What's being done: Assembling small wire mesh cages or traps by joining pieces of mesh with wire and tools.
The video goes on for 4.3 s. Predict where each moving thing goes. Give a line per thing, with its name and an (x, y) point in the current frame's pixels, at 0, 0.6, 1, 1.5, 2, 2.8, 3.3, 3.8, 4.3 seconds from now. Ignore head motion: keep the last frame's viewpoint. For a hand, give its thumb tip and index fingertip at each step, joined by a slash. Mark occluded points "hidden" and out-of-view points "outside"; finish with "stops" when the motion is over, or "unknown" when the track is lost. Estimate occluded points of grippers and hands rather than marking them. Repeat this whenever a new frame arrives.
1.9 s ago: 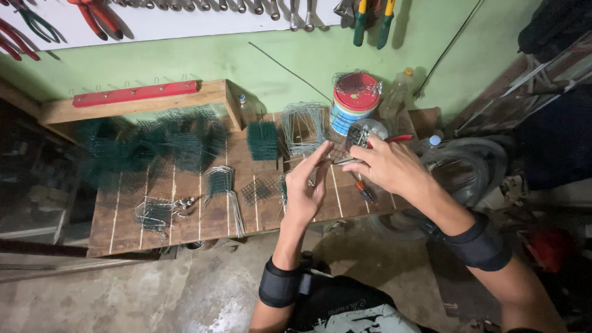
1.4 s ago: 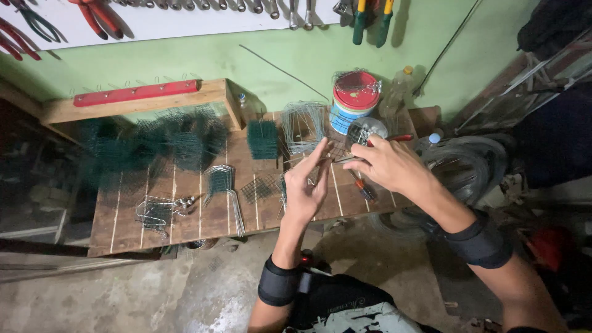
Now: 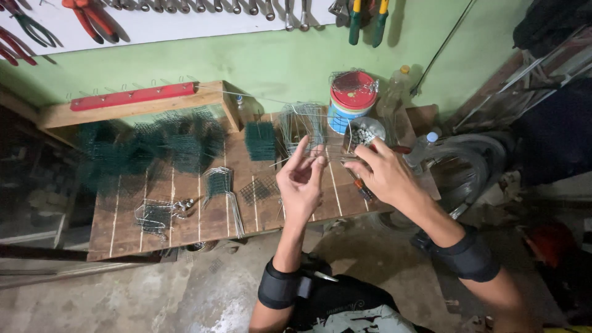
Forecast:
left hand: (321, 160)/(306, 136) (322, 161)/(308, 137) (321, 161)/(307, 137) (319, 161)/(307, 138) (322, 163)/(310, 140) (332, 170)/(316, 143) (330, 168)/(316, 149) (327, 167)/(318, 148) (323, 165)/(317, 151)
right hand: (348, 166)/(358, 155) (343, 168)/(350, 155) (342, 167)/(349, 155) (338, 164)/(350, 159) (362, 141)/(364, 153) (355, 153)/(348, 158) (351, 156)/(345, 161) stops

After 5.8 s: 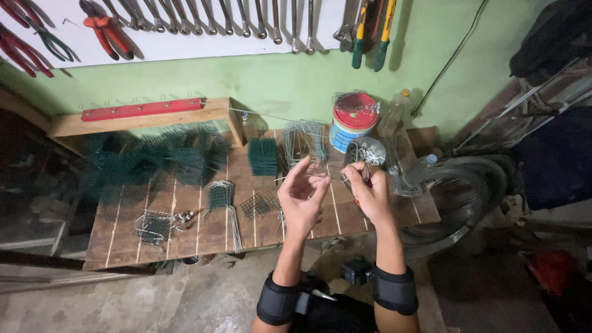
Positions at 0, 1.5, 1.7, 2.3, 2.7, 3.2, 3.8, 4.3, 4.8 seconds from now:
long bent silver wire: (338, 178) (315, 162) (308, 162) (295, 184) (294, 186) (304, 171) (307, 177) stops
red-handled long-nose pliers: (365, 176) (350, 168) (343, 171) (318, 185) (333, 175) (353, 172) (347, 181) (346, 184) (341, 185)
left hand: (326, 181)/(309, 157) (285, 170)/(275, 155) (278, 167)/(272, 154) (277, 168)/(242, 140) (277, 166)/(243, 136) (313, 190)/(300, 156) (305, 188)/(299, 170) (301, 186)/(298, 167) (293, 183)/(294, 172)
right hand: (349, 170)/(343, 175) (336, 162)/(331, 169) (327, 164)/(322, 169) (301, 184)/(307, 194) (317, 172)/(309, 167) (346, 158)/(336, 166) (334, 168)/(326, 173) (336, 170)/(327, 176) (330, 171)/(320, 176)

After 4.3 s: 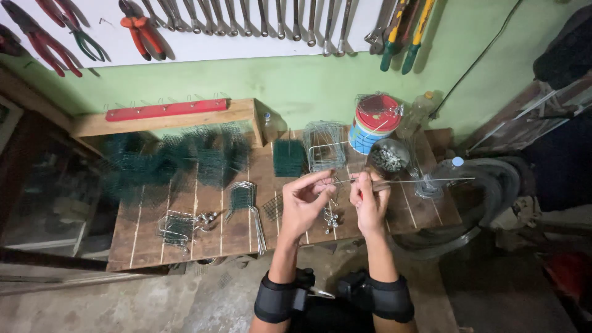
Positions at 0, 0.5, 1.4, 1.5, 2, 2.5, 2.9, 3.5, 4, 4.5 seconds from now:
long bent silver wire: (337, 182) (334, 180) (331, 182) (331, 181) (333, 183) (333, 183) (332, 184) (332, 182) (327, 185) (324, 188)
red-handled long-nose pliers: (375, 188) (369, 188) (366, 189) (366, 188) (368, 189) (365, 193) stops
left hand: (332, 190)/(329, 172) (322, 186)/(323, 176) (319, 184)/(321, 174) (323, 185)/(323, 170) (334, 192)/(327, 166) (326, 186)/(323, 171) (325, 188)/(321, 171) (325, 186)/(322, 169) (336, 192)/(326, 169) (331, 194)/(322, 174)
right hand: (365, 174)/(355, 180) (359, 175)/(348, 180) (356, 178)/(344, 180) (357, 177)/(346, 178) (359, 176)/(349, 180) (351, 181)/(340, 181) (352, 181)/(342, 183) (353, 180)/(344, 175) (351, 184)/(342, 185) (347, 186)/(337, 189)

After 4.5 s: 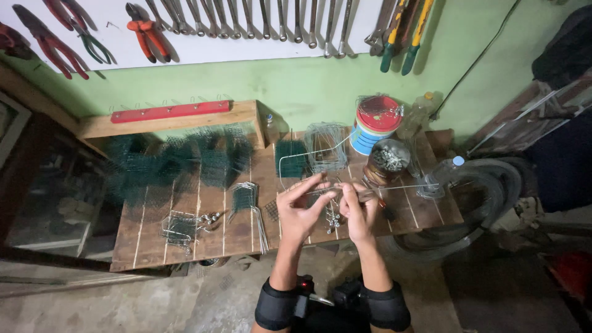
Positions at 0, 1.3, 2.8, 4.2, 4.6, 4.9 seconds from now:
left hand: (332, 195)/(322, 174) (319, 189)/(319, 176) (328, 191)/(326, 176) (335, 190)/(332, 172) (332, 188)/(330, 176) (328, 189)/(326, 177)

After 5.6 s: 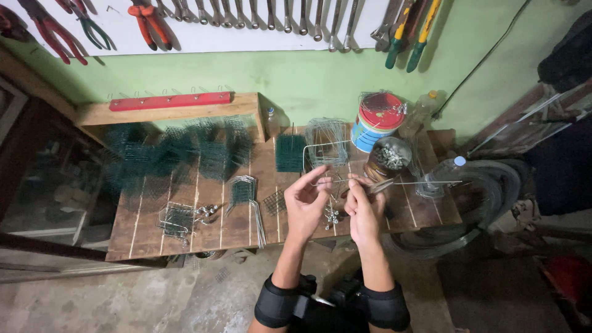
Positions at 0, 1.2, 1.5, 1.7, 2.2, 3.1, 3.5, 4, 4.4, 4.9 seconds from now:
long bent silver wire: (335, 182) (334, 188) (342, 211) (336, 217) (333, 221) (341, 212) (332, 190) (331, 184) stops
left hand: (327, 188)/(325, 167) (327, 189)/(319, 165) (309, 179)/(295, 158) (315, 180)/(313, 163) (312, 181)/(321, 172) (320, 180)/(323, 169) (321, 186)/(292, 148) (324, 189)/(309, 155) (320, 190)/(304, 155) (321, 189)/(303, 154)
right hand: (352, 183)/(350, 178) (351, 179)/(345, 177) (356, 176)/(350, 176) (356, 175)/(352, 174) (351, 173)/(342, 168) (365, 172)/(357, 177) (358, 177)/(352, 182) (359, 176)/(349, 182) (361, 175)/(346, 183) (349, 183)/(344, 179)

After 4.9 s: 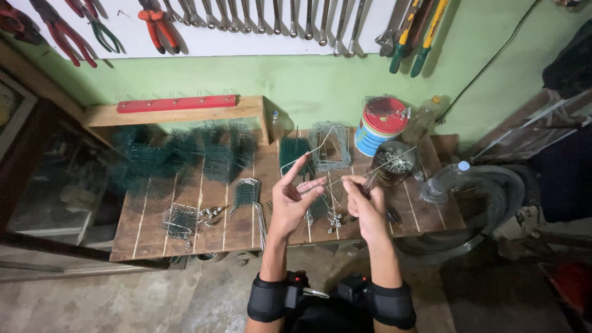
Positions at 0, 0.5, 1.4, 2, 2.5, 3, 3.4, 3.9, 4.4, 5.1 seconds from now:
long bent silver wire: (331, 185) (332, 190) (331, 208) (330, 214) (335, 221) (344, 223) stops
left hand: (320, 190)/(304, 155) (321, 188)/(300, 152) (309, 178)/(314, 175) (309, 181)/(314, 172) (316, 185)/(320, 174) (321, 189)/(324, 175) (321, 191)/(321, 180) (320, 188)/(320, 178) (316, 184)/(319, 182) (313, 181)/(321, 177)

